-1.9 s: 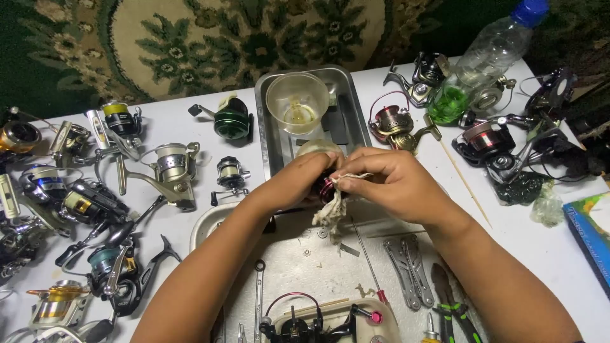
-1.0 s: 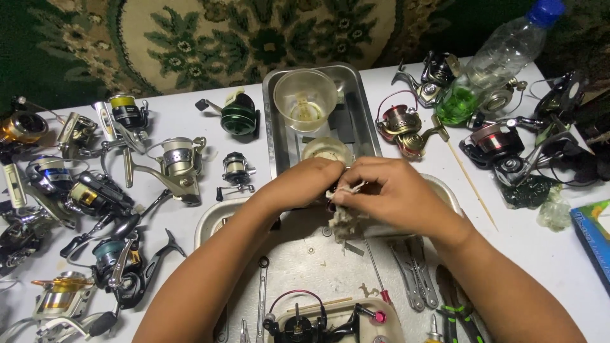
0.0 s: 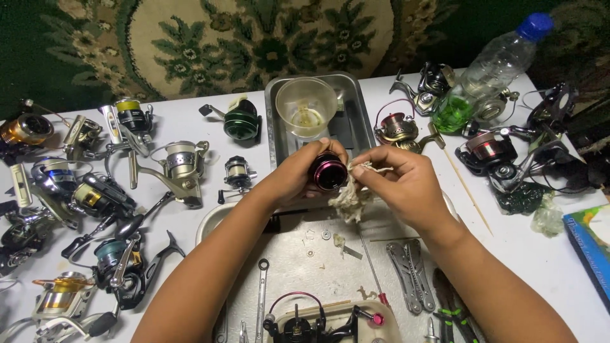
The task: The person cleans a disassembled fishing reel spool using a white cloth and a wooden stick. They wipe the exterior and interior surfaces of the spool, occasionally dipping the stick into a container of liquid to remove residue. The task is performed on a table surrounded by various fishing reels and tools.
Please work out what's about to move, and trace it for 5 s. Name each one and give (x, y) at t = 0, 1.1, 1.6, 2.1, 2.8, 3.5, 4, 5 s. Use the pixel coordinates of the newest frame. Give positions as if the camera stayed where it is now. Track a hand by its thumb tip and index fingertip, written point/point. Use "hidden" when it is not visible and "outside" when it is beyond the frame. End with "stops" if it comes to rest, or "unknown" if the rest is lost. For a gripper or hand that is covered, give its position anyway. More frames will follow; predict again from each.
black and magenta reel spool: (329, 172) (332, 189) (334, 191) (331, 190) (335, 188) (334, 175) (343, 173) (343, 164)
tattered white cloth: (351, 196) (349, 211) (349, 214) (346, 215) (351, 217) (354, 212) (356, 206) (337, 204)
left hand: (330, 137)/(346, 165) (340, 148)/(346, 180) (344, 150)/(346, 181) (341, 150)/(345, 180) (339, 149)/(356, 179) (328, 142)/(355, 155) (341, 143)/(345, 182) (335, 137)/(336, 173)
right hand: (352, 173)/(353, 163) (344, 187)/(341, 182) (347, 190)/(342, 184) (346, 183)/(339, 177) (350, 176)/(339, 172) (350, 172)/(340, 161) (359, 183)/(354, 179) (348, 178)/(345, 167)

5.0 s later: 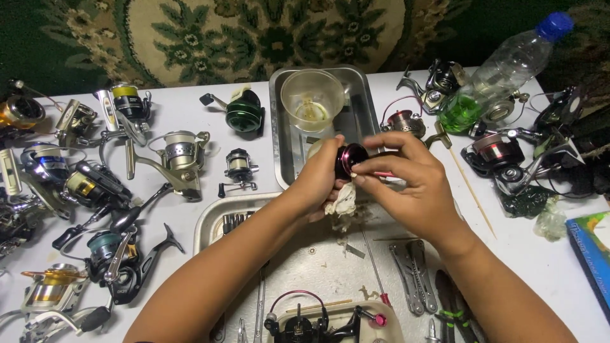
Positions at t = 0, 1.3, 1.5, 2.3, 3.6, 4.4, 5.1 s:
black and magenta reel spool: (350, 161) (350, 162) (349, 165) (351, 165) (352, 173) (346, 166) (315, 141)
tattered white cloth: (345, 203) (346, 198) (346, 203) (350, 191) (358, 200) (356, 156) (377, 229)
left hand: (343, 133)/(342, 171) (337, 145)/(351, 159) (334, 143)/(352, 158) (340, 139)/(358, 156) (340, 143)/(362, 163) (330, 138)/(351, 158) (294, 115)/(319, 130)
right hand: (357, 176)/(355, 165) (353, 172)/(349, 144) (350, 183)/(346, 147) (357, 165)/(347, 146) (367, 161)/(361, 161) (357, 167)/(351, 169) (398, 203)/(380, 202)

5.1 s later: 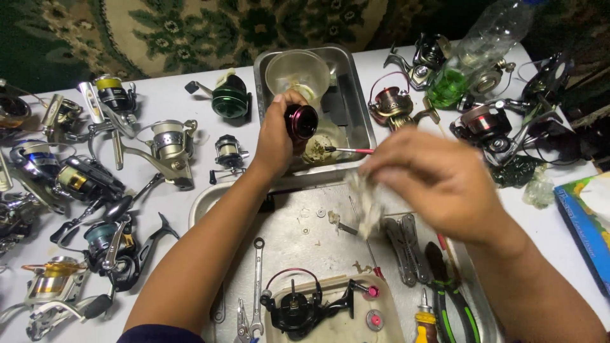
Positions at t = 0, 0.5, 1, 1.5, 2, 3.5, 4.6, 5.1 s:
black and magenta reel spool: (301, 121) (318, 133) (321, 140) (329, 150) (335, 154) (344, 136) (304, 160) (303, 167)
tattered white cloth: (364, 202) (342, 239) stops
thin wooden stick: (396, 213) (396, 213) hidden hidden hidden hidden (393, 194) (359, 143)
left hand: (278, 95)/(305, 109) (297, 105)/(320, 120) (306, 108)/(329, 130) (323, 116)/(340, 141) (329, 125)/(348, 146) (342, 125)/(362, 110) (319, 176)/(317, 137) (324, 185)/(317, 147)
right hand: (381, 172)/(363, 172) (320, 152)/(324, 115) (325, 157)/(326, 131) (327, 173)/(337, 133) (333, 171)/(334, 139) (384, 126)/(387, 109) (406, 197)/(410, 194) (340, 161)/(338, 153)

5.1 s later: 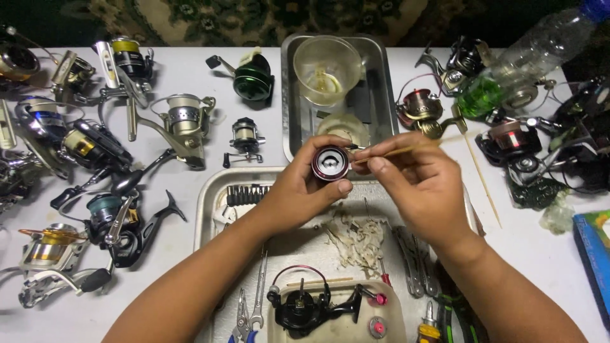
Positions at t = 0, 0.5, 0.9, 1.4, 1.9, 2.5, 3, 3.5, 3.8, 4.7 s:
black and magenta reel spool: (330, 164) (331, 165) (333, 168) (333, 169) (333, 168) (335, 173) stops
thin wooden stick: (405, 150) (407, 176) (407, 183) (405, 193) (404, 194) (407, 201) (407, 206) (407, 183) (409, 181) (401, 185)
left hand: (351, 187)/(347, 145) (347, 183)/(350, 150) (350, 185)/(350, 154) (349, 186)/(351, 154) (350, 188)/(352, 157) (351, 190)/(355, 159) (352, 193)/(357, 161) (350, 191)/(353, 161) stops
right hand: (372, 164)/(372, 155) (362, 177)/(359, 173) (363, 182)/(361, 175) (363, 186)/(362, 179) (363, 185)/(360, 180) (364, 194)/(361, 187) (362, 197)/(363, 196) (362, 188)/(359, 186) (364, 185)/(361, 185) (358, 190)/(357, 186)

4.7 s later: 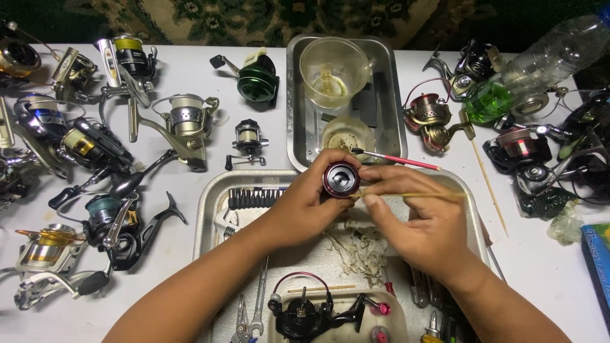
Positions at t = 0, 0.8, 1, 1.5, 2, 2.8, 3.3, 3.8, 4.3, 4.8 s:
black and magenta reel spool: (340, 180) (328, 161) (304, 136) (305, 128) (305, 127) (335, 165) (339, 168) (342, 169) (343, 170) (344, 174)
thin wooden stick: (411, 195) (419, 177) hidden hidden hidden (410, 189) (407, 201) (408, 203) (407, 210) (407, 213)
left hand: (355, 195)/(359, 166) (348, 181)/(345, 148) (326, 155)/(308, 117) (319, 140)/(304, 106) (320, 140)/(307, 101) (350, 187)/(351, 136) (353, 191)/(353, 140) (356, 192)/(356, 141) (354, 195)/(356, 140) (355, 196)/(359, 147)
right hand: (365, 199)/(364, 194) (384, 171)/(383, 173) (406, 102)/(400, 97) (350, 64)/(348, 66) (344, 84)/(341, 80) (377, 189)/(383, 190) (367, 197)/(382, 199) (370, 193)/(383, 201) (372, 192)/(386, 207) (372, 195)/(386, 209)

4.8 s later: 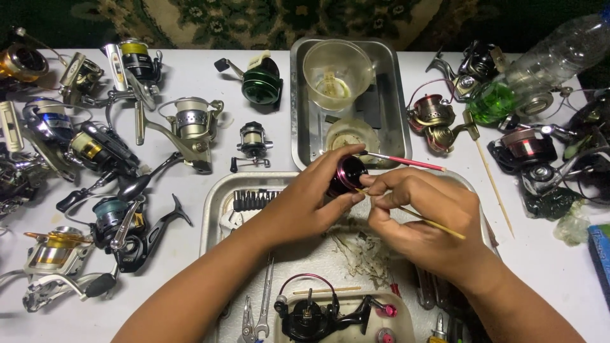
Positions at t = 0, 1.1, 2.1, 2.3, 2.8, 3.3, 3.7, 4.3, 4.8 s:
black and magenta reel spool: (349, 175) (336, 200) stops
thin wooden stick: (412, 213) (385, 217) (390, 223) (389, 222) (387, 203) (391, 212) (390, 215) (386, 210) (386, 223)
left hand: (360, 197)/(363, 148) (339, 211)/(345, 201) (343, 214)/(351, 205) (341, 213)/(351, 203) (330, 208)/(335, 195) (333, 216)/(341, 198) (336, 216)/(348, 201) (337, 215)/(341, 210) (336, 218)/(352, 207)
right hand: (376, 196)/(391, 209) (354, 206)/(363, 212) (345, 213)/(359, 219) (352, 212)/(357, 218) (353, 201)/(359, 205) (353, 206)/(375, 215) (360, 208)/(368, 215) (350, 205)/(365, 215) (357, 222)/(367, 229)

